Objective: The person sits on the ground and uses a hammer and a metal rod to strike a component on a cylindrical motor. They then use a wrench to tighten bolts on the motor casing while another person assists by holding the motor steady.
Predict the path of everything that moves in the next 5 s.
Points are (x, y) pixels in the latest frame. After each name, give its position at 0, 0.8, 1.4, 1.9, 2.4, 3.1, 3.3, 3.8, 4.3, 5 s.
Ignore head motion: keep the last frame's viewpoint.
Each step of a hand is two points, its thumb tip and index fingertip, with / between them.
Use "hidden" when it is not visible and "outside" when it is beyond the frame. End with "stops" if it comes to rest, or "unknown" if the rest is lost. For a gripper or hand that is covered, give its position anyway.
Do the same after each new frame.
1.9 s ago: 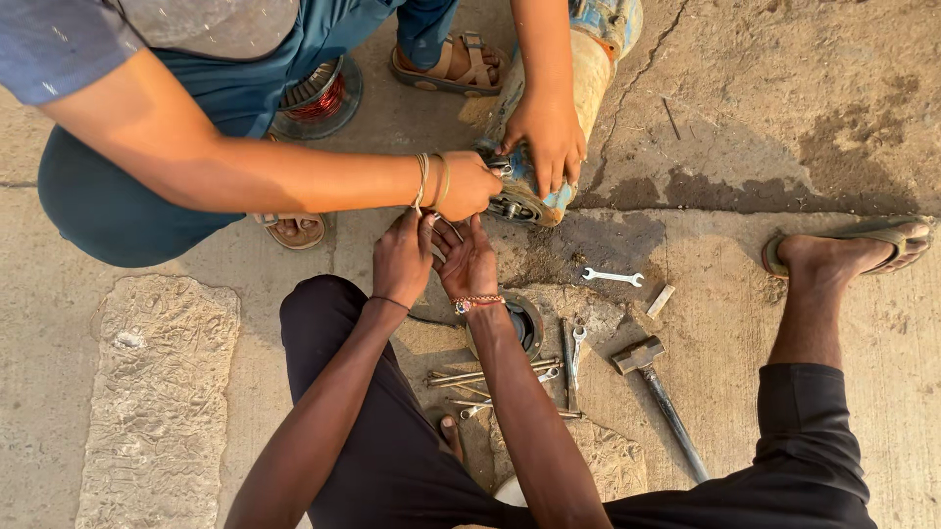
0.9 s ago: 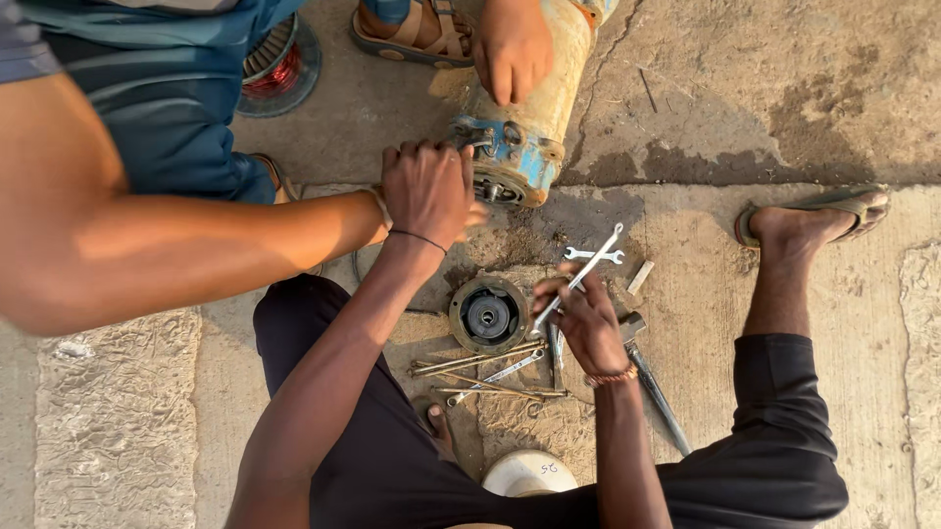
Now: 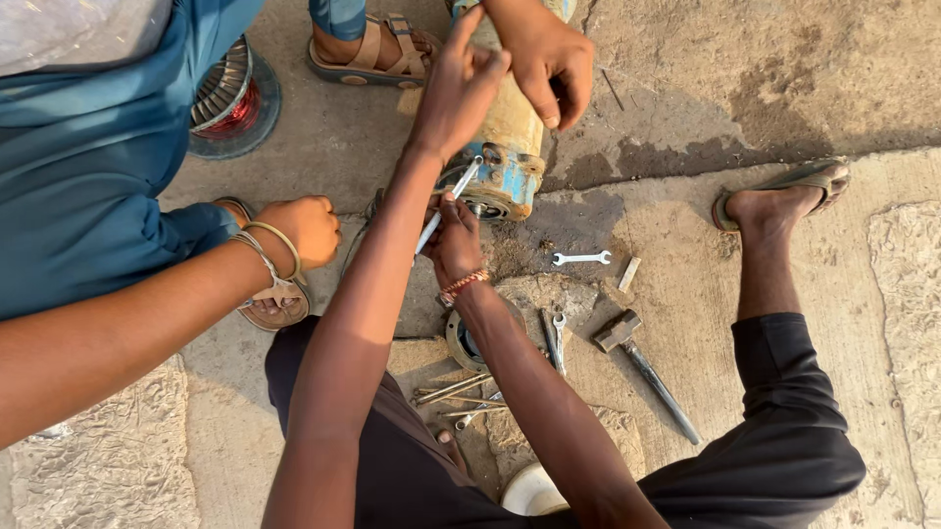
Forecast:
long silver ring spanner: (447, 206) (437, 214) (433, 210) (489, 227) (576, 258) (438, 225) (428, 219) (449, 197) (498, 238) (443, 229)
left hand: (516, 46)/outside (433, 160)/(432, 157) (415, 98)/(401, 52) (394, 105)/(387, 70) (473, 179)/(473, 169) (466, 151)/(466, 142) (462, 172)/(459, 167) (463, 187)/(466, 175) (471, 188)/(462, 189) (432, 190)/(424, 190)
right hand: (447, 185)/(423, 193) (445, 194)/(420, 200) (448, 192)/(423, 199) (485, 211)/(468, 233) (579, 260)/(566, 271) (444, 215)/(442, 227) (435, 211)/(427, 216) (437, 196)/(426, 195) (494, 215)/(488, 232) (456, 207)/(442, 215)

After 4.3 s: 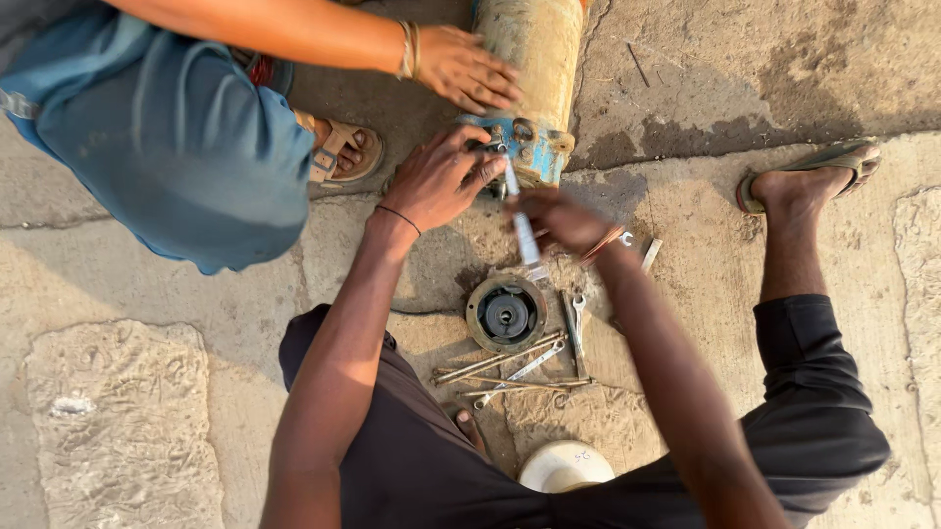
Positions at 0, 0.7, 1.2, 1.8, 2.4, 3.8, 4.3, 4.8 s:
long silver ring spanner: (520, 216) (465, 206) (449, 185) (592, 203) (561, 322) (485, 274) (538, 299) (507, 325)
round dark motor end cover: (506, 313) (506, 313) (506, 313) (506, 313) (506, 313) (454, 255) (416, 126) (416, 126)
left hand: (498, 164)/(486, 165) (453, 167)/(445, 166) (448, 156)/(439, 165) (472, 141)/(470, 135) (501, 140)/(499, 131) (484, 153)/(491, 142) (490, 149)/(491, 141) (478, 127)/(509, 127)
right hand: (517, 193)/(510, 210) (480, 183)/(465, 192) (466, 161)/(448, 169) (596, 190)/(592, 208) (545, 329)/(547, 328) (465, 275)/(471, 284) (530, 310)/(524, 310) (511, 304)/(496, 309)

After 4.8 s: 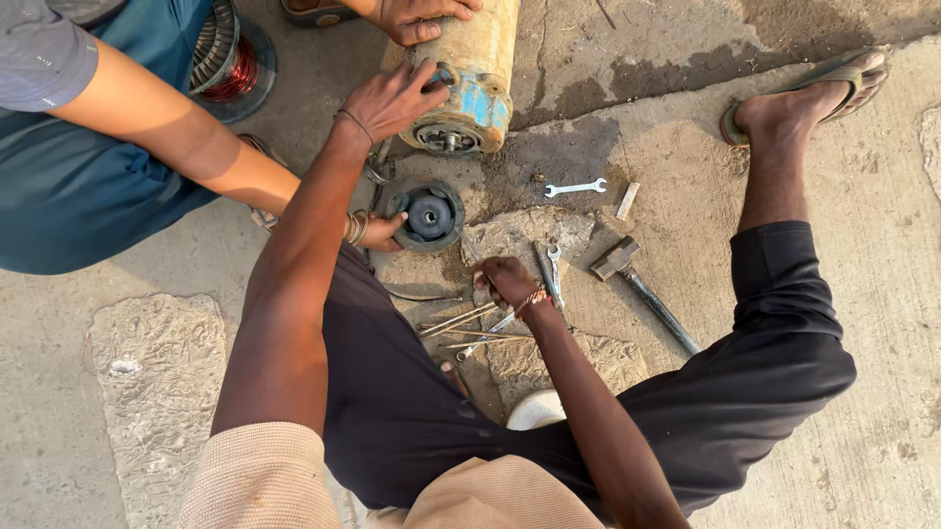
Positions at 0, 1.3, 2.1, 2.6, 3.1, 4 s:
long silver ring spanner: (484, 279) (502, 236) (414, 142) (426, 157) (487, 138) (418, 154)
left hand: (421, 85)/(448, 80) (458, 145)/(454, 131) (361, 97)/(357, 84) (316, 81)/(315, 72) (353, 86)/(357, 82) (354, 90)/(354, 78)
right hand: (485, 258)/(473, 265) (509, 254)/(496, 260) (414, 137)/(418, 141) (429, 152)/(429, 155) (515, 156)/(508, 152) (408, 164)/(409, 169)

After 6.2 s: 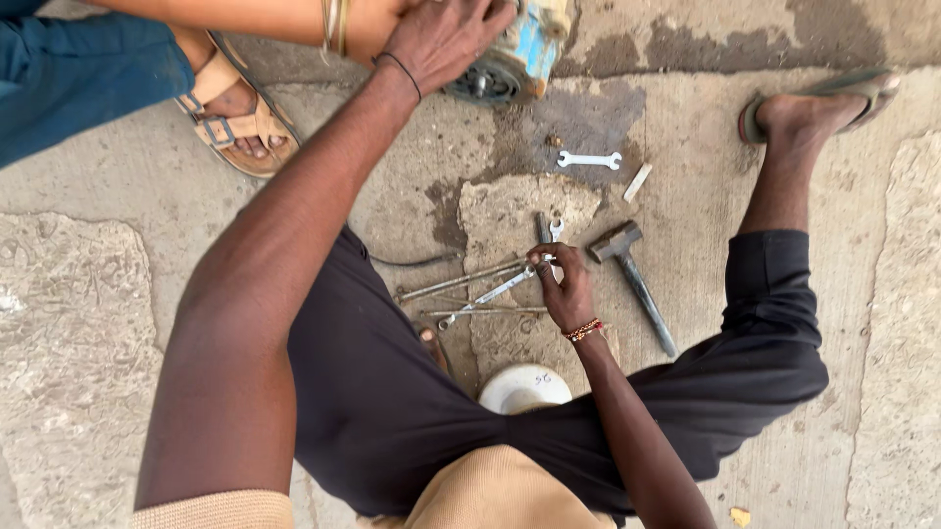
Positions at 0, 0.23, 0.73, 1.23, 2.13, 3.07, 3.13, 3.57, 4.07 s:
long silver ring spanner: (545, 260) (567, 146) (524, 75) (523, 78) (522, 82) (513, 88) (514, 88) (513, 84) (513, 80)
right hand: (533, 256)/(535, 250) (546, 136)/(548, 140) (476, 30)/(495, 26) (474, 25)/(490, 25) (478, 30)/(495, 29) (477, 31)/(494, 25) (478, 29)/(498, 27) (478, 25)/(496, 21) (478, 21)/(494, 17)

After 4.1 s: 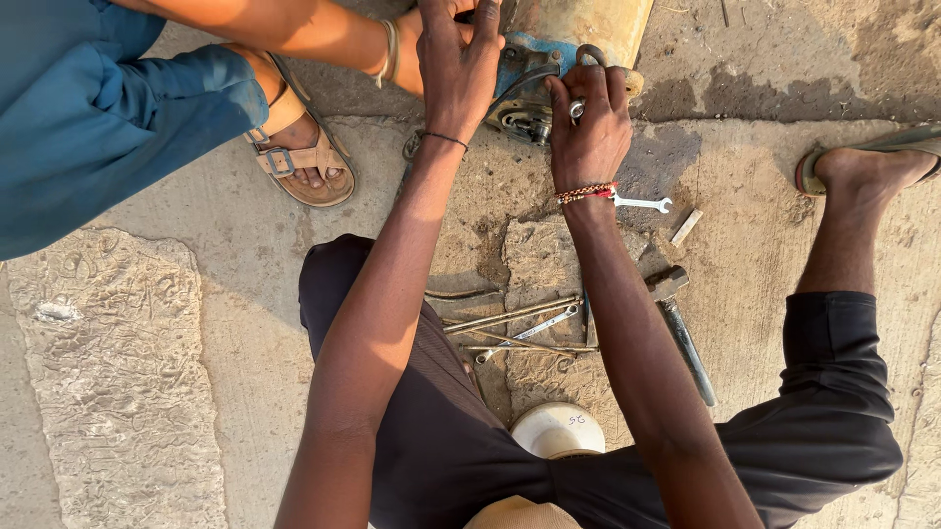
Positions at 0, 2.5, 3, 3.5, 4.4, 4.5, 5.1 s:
long silver ring spanner: (584, 132) (583, 138) (574, 135) (577, 136) hidden hidden (517, 311)
right hand: (553, 74)/(571, 71) (548, 67)/(565, 65) (570, 103)/(561, 72) (582, 100)/(572, 72) (507, 313)/(499, 292) (503, 317)/(495, 302) (511, 310)/(509, 295)

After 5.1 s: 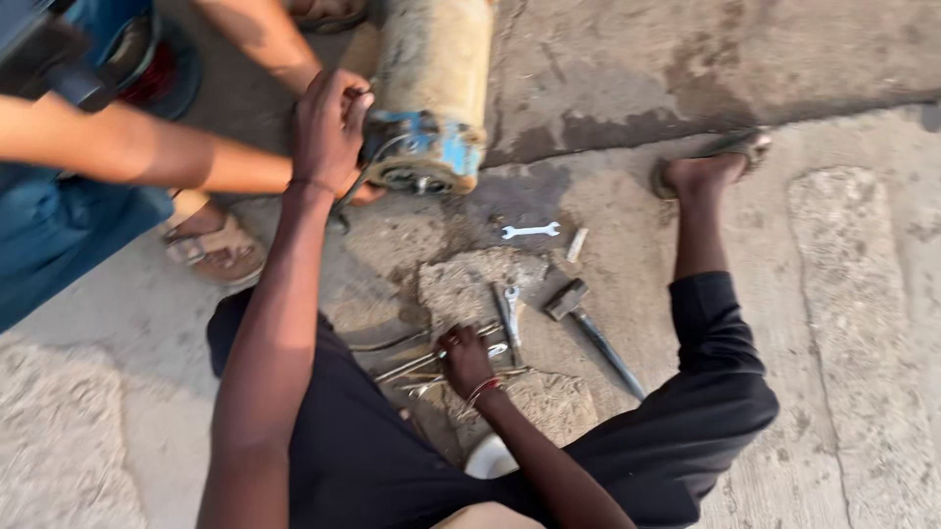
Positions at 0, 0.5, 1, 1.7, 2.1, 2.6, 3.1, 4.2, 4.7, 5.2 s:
long silver ring spanner: (445, 353) (508, 320) (538, 254) (415, 172) (399, 172) (451, 161) (463, 122) (474, 98) hidden hidden
left hand: (369, 96)/(358, 89) (309, 107)/(306, 86) (386, 107)/(387, 104) (409, 132)/(407, 110) (385, 153)/(425, 112) (396, 155)/(426, 117) (399, 139)/(420, 111) (432, 114)/(422, 121) (431, 124)/(420, 121) (421, 128)/(411, 128)
right hand: (440, 353)/(435, 339) (500, 332)/(502, 338) (533, 285)/(515, 280) (415, 191)/(420, 180) (391, 193)/(403, 180) (468, 174)/(456, 164) (496, 119)/(494, 125) (492, 75)/(490, 79) unknown

